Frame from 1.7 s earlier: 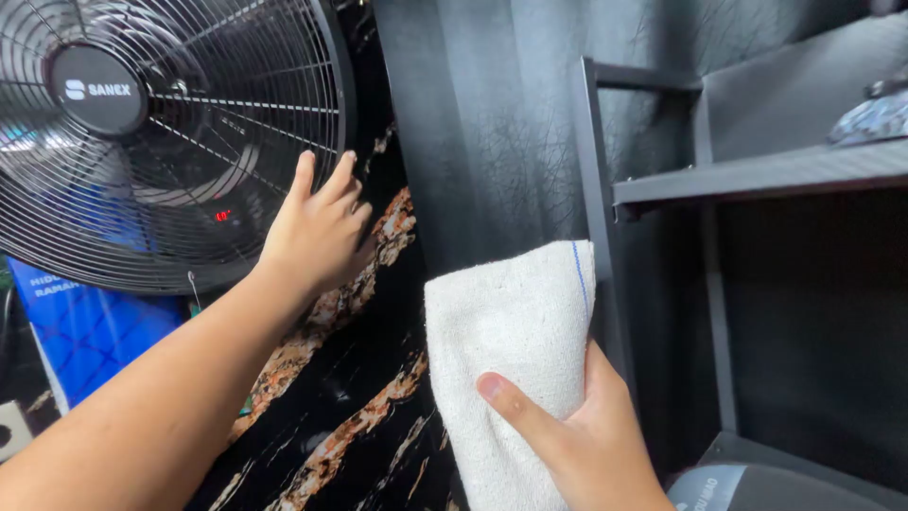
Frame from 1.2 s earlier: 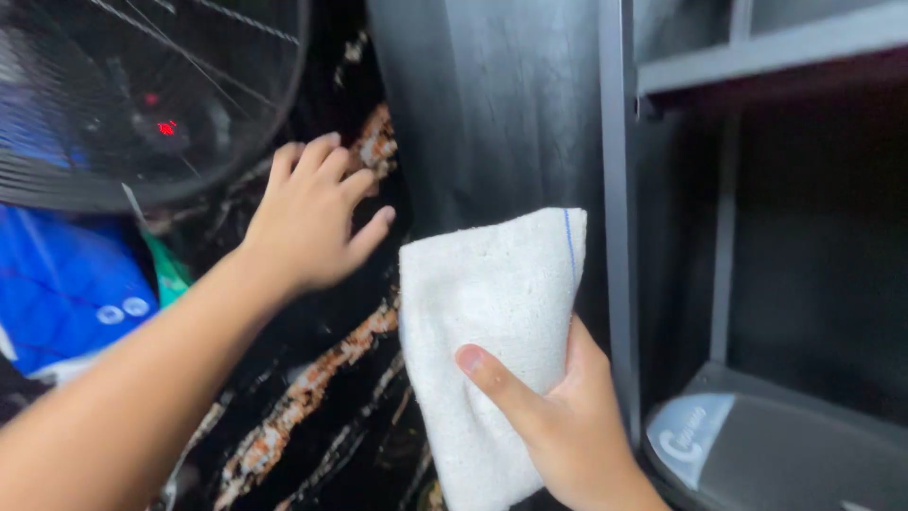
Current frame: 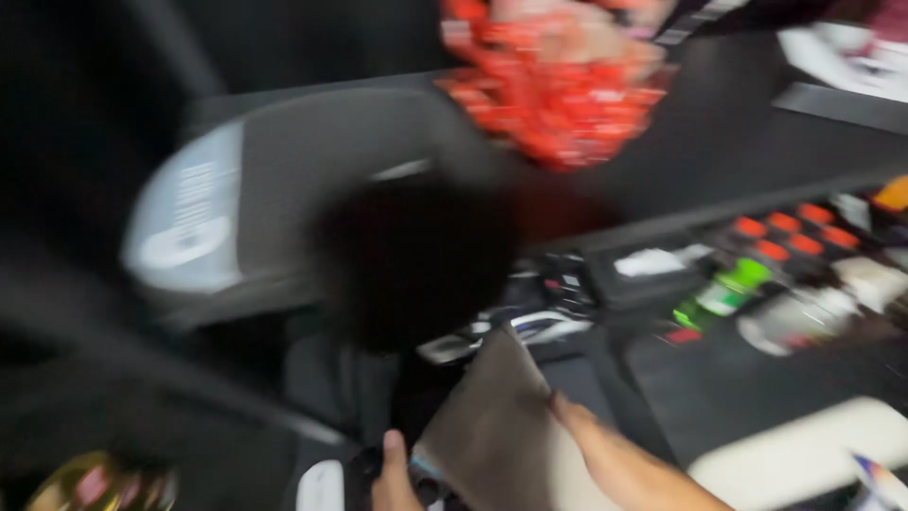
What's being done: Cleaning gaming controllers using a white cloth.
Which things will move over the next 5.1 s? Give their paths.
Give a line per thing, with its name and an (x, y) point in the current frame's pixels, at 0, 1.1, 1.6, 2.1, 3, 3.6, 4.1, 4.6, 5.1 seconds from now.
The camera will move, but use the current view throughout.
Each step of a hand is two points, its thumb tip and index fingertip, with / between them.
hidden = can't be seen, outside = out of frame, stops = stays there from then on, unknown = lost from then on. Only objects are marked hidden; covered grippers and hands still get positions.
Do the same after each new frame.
white cloth: (499, 433) outside outside outside outside outside outside outside outside
gray game controller with blue accents: (411, 490) outside outside outside outside outside outside outside outside
left hand: (389, 446)/(413, 445) outside outside outside outside outside outside outside outside
right hand: (547, 458)/(513, 442) outside outside outside outside outside outside outside outside

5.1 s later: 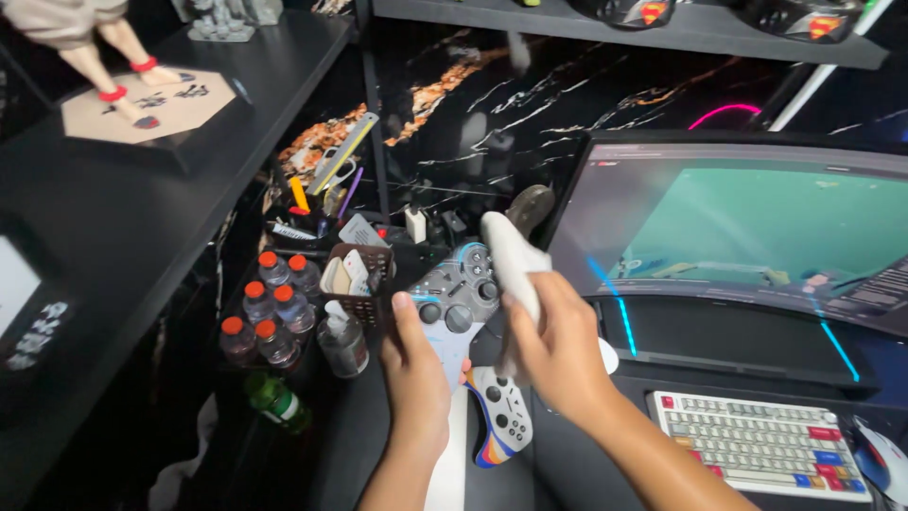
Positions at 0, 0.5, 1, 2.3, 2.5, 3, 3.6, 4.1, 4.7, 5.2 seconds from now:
white cloth: (515, 277) (480, 332) (459, 338) (505, 317) (492, 296) (504, 299) (513, 312) (507, 326) (500, 347) (509, 359)
gray game controller with blue accents: (454, 301) (414, 341) (398, 363) (430, 309) (442, 318) (455, 295) (462, 295) (460, 288) (448, 309) (458, 316)
left hand: (401, 295)/(449, 317) (348, 342)/(389, 348) (341, 366)/(386, 375) (382, 312)/(415, 314) (418, 307)/(427, 300) (424, 289)/(439, 294) (436, 298)/(443, 310) (431, 288)/(440, 295) (402, 310)/(432, 317) (422, 318)/(441, 331)
right hand: (512, 300)/(514, 289) (481, 316)/(485, 312) (458, 347)/(462, 337) (514, 299)/(520, 293) (467, 345)/(479, 314) (499, 338)/(503, 315) (496, 306)/(485, 293) (485, 331)/(485, 320) (484, 346)/(483, 336) (502, 326)/(502, 318)

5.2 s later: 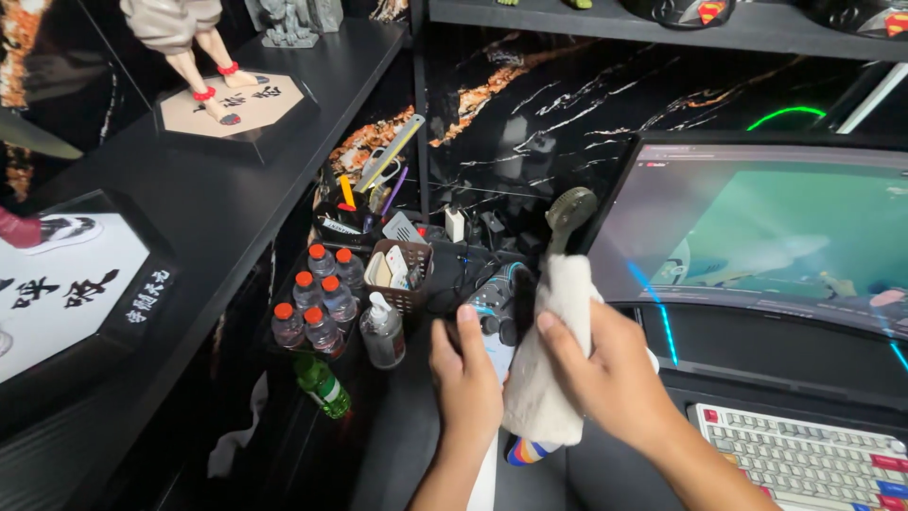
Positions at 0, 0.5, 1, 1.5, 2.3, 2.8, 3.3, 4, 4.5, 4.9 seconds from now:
white cloth: (550, 355) (537, 323) (539, 311) (540, 297) (527, 293) (503, 280) (504, 276) (523, 265) (524, 249) (548, 244)
gray game controller with blue accents: (499, 312) (496, 336) (498, 330) (502, 332) (512, 341) (518, 345) (525, 340) (508, 324) (507, 318) (483, 284)
left hand: (466, 311)/(482, 326) (474, 314)/(479, 330) (475, 306)/(476, 318) (477, 313)/(487, 318) (475, 298)/(487, 313) (462, 298)/(463, 313) (465, 286)/(467, 302) (447, 261)/(473, 304) (441, 254)/(471, 277) (411, 229)/(461, 269)
right hand: (545, 322)/(545, 315) (523, 353)/(532, 326) (524, 338)/(528, 317) (522, 317)/(528, 299) (530, 321)/(518, 297) (537, 318)/(510, 292) (549, 312)/(524, 283) (576, 304)/(549, 275) (576, 300)/(546, 265) (589, 276)/(562, 246)

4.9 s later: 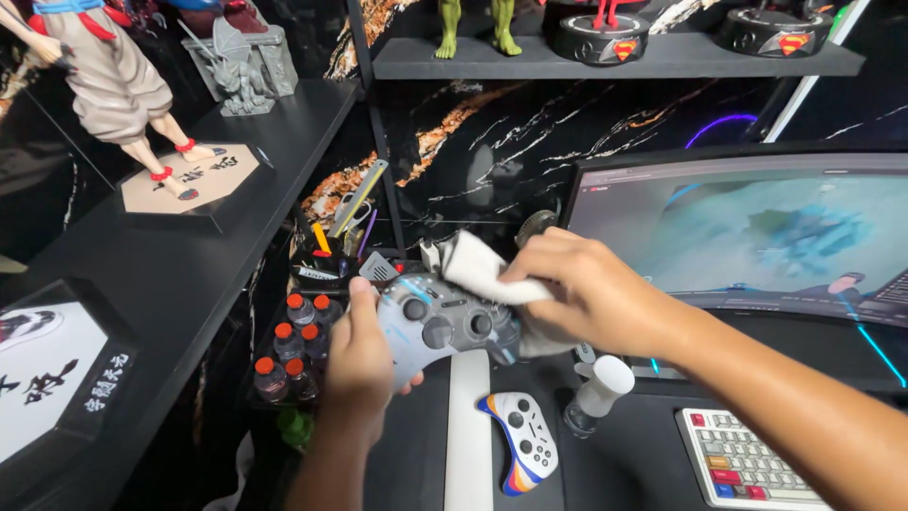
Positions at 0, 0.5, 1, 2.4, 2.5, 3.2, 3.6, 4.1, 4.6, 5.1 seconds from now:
white cloth: (494, 281) (471, 265) (481, 291) (513, 343) (510, 343) (627, 258) (576, 317) (588, 337) (604, 312) (578, 306)
gray game controller with blue accents: (443, 324) (436, 300) (448, 271) (475, 292) (472, 289) (447, 306) (462, 312) (450, 320) (447, 319) (471, 300)
left hand: (365, 280)/(422, 311) (369, 310)/(410, 278) (382, 317)/(422, 290) (403, 302)/(445, 310) (398, 302)/(437, 312) (383, 304)/(413, 301) (388, 303)/(443, 315) (378, 309)/(437, 328) (367, 298)/(425, 303) (398, 281)/(457, 306)
right hand: (535, 307)/(506, 282) (478, 337)/(466, 298) (495, 352)/(481, 317) (512, 315)/(487, 301) (514, 317)/(490, 300) (659, 242)/(641, 226) (606, 269)/(595, 258) (576, 281)/(603, 280) (574, 273)/(575, 273) (530, 259)/(539, 253)

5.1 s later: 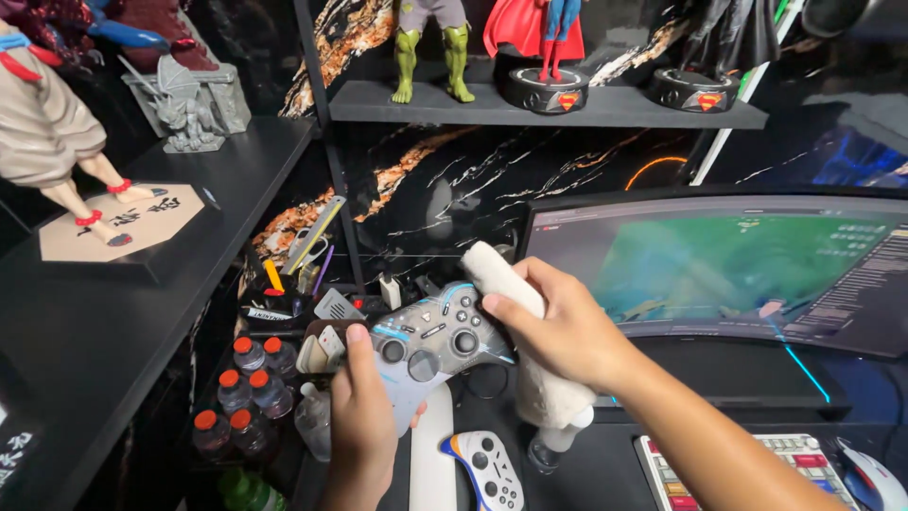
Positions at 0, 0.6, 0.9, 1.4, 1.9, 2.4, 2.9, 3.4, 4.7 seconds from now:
white cloth: (536, 348) (541, 224) (573, 223) (608, 239) (551, 236) (539, 199) (590, 245) (561, 218) (578, 347)
gray game controller with blue accents: (430, 345) (436, 222) (464, 199) (477, 202) (449, 208) (441, 192) (435, 187) (482, 200) (505, 268)
left hand: (353, 329)/(416, 352) (342, 200)/(415, 229) (360, 158)/(437, 204) (369, 148)/(443, 212) (339, 153)/(419, 218) (325, 164)/(414, 213) (318, 132)/(407, 200) (381, 161)/(455, 219) (451, 176)/(446, 233)
right hand: (488, 303)/(497, 295) (570, 130)/(528, 163) (581, 129)/(519, 151) (606, 95)/(530, 130) (592, 143)/(529, 194) (558, 132)/(540, 161) (530, 73)/(453, 137) (581, 150)/(559, 165) (580, 277)/(521, 279)

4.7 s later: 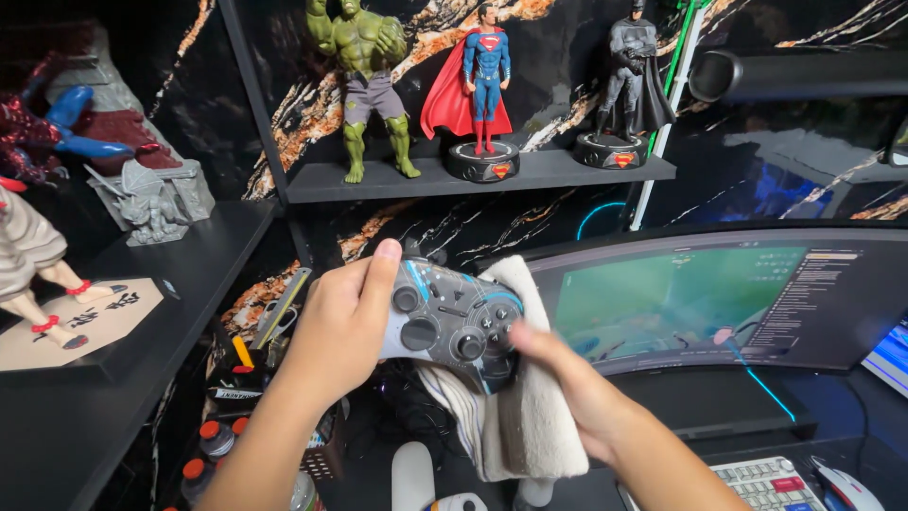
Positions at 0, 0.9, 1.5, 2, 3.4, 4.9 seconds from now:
white cloth: (525, 390) (486, 309) (480, 288) (482, 266) (471, 248) (484, 218)
gray game controller with blue accents: (447, 324) (485, 367) (438, 329) (440, 309) (450, 305) (444, 281)
left hand: (387, 248)/(393, 296) (467, 327)/(452, 339) (393, 288)/(403, 299) (391, 274)/(407, 290) (426, 274)/(431, 302) (451, 265)/(430, 292)
right hand: (517, 324)/(471, 330) (493, 320)/(478, 351) (505, 331)/(476, 286) (498, 311)/(468, 255) (477, 260)/(428, 241) (497, 252)/(477, 236)

